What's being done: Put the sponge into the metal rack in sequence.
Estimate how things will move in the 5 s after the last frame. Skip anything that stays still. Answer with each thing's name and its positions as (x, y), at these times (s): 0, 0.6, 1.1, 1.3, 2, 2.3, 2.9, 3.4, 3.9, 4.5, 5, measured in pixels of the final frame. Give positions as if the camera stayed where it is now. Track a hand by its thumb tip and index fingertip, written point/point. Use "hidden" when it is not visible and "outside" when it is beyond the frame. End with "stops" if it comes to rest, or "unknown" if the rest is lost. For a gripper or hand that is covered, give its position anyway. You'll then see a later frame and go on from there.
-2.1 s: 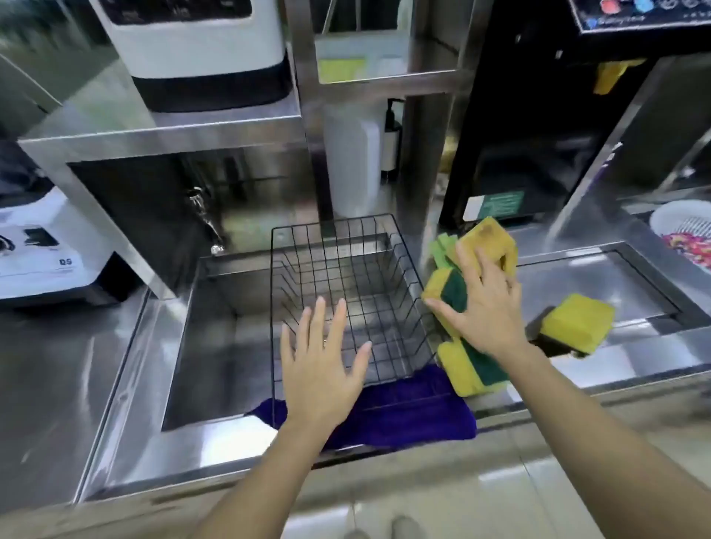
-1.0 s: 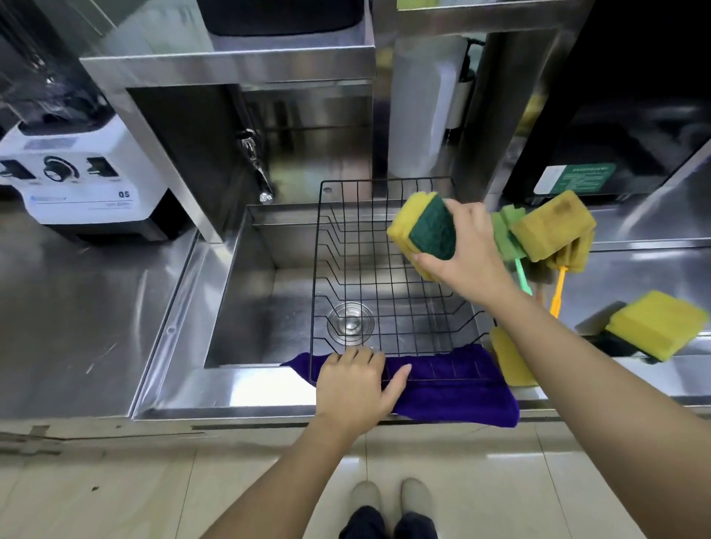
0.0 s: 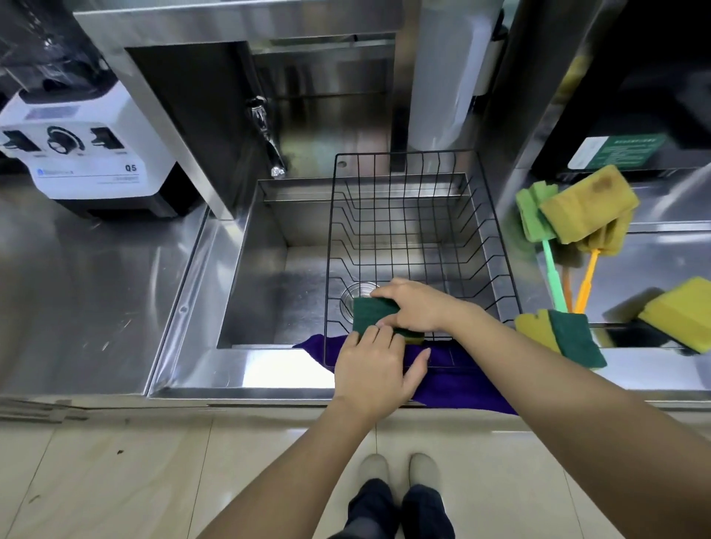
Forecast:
yellow and green sponge: (561, 338) (561, 338) (573, 330) (565, 283) (395, 249) (378, 275) stops
yellow and dark green sponge: (680, 313) (680, 313) (680, 313) (680, 313) (680, 313) (680, 313) (680, 313) (680, 313) (671, 303) (697, 263) (508, 172)
left hand: (420, 343)/(389, 351) (498, 356)/(454, 358) (503, 348)/(464, 343) (478, 338)/(440, 336) (418, 332)/(392, 340) (418, 332)/(391, 339) (416, 334)/(392, 342) (467, 345)/(438, 343) (536, 349)/(492, 345) (533, 343)/(490, 337) (441, 331)/(408, 341)
right hand: (374, 321)/(366, 292) (560, 291)/(510, 257) (563, 356)/(557, 315) (553, 303)/(555, 268) (393, 273)/(396, 230) (375, 294)/(373, 252) (375, 298)/(377, 253) (446, 226)/(453, 217) (697, 280)/outside (688, 265)/outside (501, 203)/(539, 171)

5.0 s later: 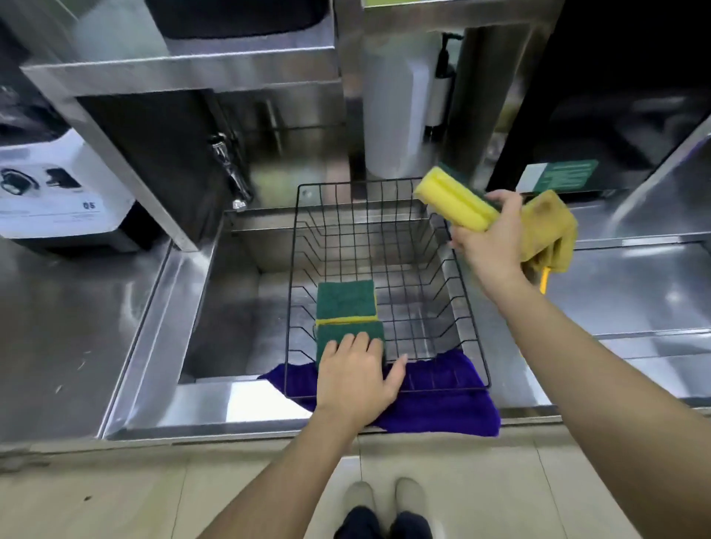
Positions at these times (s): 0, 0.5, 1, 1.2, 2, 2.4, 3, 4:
yellow and dark green sponge: (457, 199) (367, 243) (343, 262) stops
stained yellow and green sponge: (544, 221) (544, 221) (544, 221) (544, 221) (544, 221) (525, 221) (554, 182) (366, 206)
left hand: (401, 354)/(371, 366) (383, 351)/(359, 358) (382, 352)/(359, 357) (381, 352)/(358, 358) (428, 352)/(399, 353) (465, 365)/(434, 371) (458, 359)/(431, 373) (369, 349)/(350, 361)
right hand: (450, 228)/(482, 198) (363, 246)/(378, 240) (350, 268)/(357, 265) (354, 273)/(359, 266) (403, 234)/(402, 233) (490, 243)/(520, 201) (544, 188)/(571, 174) (384, 197)/(388, 198)

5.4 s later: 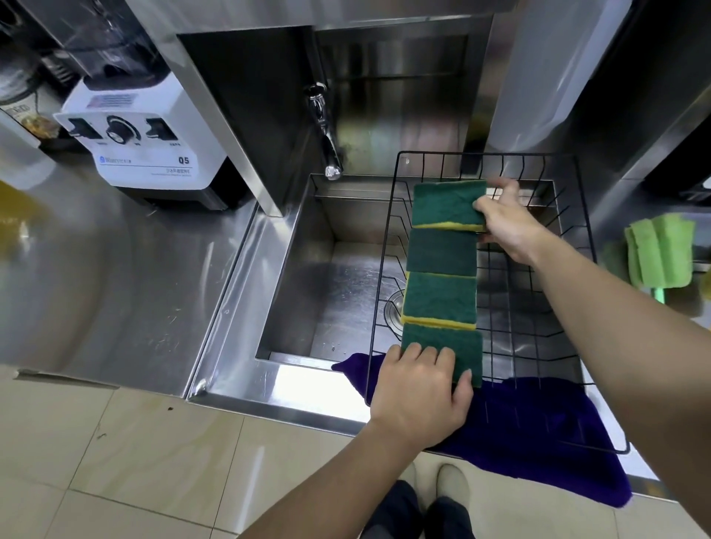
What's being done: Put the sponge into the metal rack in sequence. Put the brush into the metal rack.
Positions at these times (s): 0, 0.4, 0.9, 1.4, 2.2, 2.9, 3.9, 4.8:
green sponge brush: (659, 272) (659, 272) (659, 272) (662, 275) outside (517, 265) (501, 278) (501, 278)
left hand: (463, 368)/(439, 375) (463, 368)/(440, 377) (461, 367)/(437, 376) (533, 399)/(490, 395) (530, 397)/(489, 397) (531, 396)/(491, 393) (558, 409)/(514, 398) (621, 443)/(561, 400)
right hand: (476, 200)/(483, 183) (466, 206)/(478, 208) (515, 186)/(514, 187) (647, 268)/(704, 273) outside/(702, 248) (515, 278)/(515, 282) (598, 255)/(594, 260) (686, 343)/(696, 371)

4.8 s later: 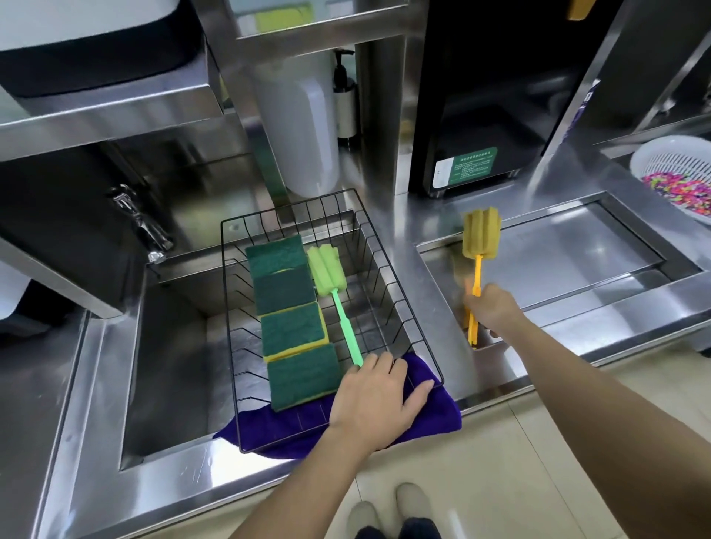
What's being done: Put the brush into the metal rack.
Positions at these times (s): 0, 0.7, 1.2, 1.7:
yellow sponge brush with orange handle: (479, 259) (396, 182) (351, 274) (354, 282)
left hand: (430, 378)/(403, 368) (403, 383)/(375, 375) (395, 382)/(369, 381) (395, 381)/(368, 385)
right hand: (466, 291)/(476, 307) (377, 243)/(391, 246) (357, 319)/(361, 312) (365, 321)/(365, 326)

